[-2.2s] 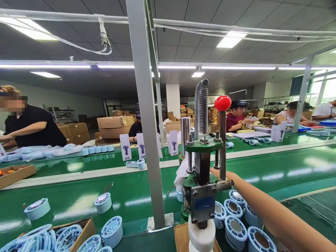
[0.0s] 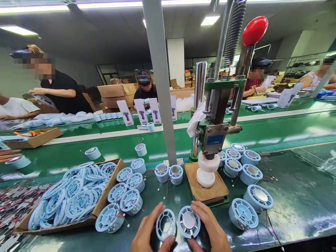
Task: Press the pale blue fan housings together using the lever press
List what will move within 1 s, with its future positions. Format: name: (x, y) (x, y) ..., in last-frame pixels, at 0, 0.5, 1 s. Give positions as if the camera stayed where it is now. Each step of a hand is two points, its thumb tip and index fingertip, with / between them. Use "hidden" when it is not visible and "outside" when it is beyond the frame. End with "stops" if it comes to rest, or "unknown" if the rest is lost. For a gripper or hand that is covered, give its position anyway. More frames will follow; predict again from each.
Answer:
pale blue round fan cover: (175, 219) (185, 223) (181, 189)
pale blue fan housing with wires: (188, 222) (187, 224) (185, 192)
right hand: (198, 232)/(190, 210) (199, 229)/(194, 199) (197, 116)/(195, 112)

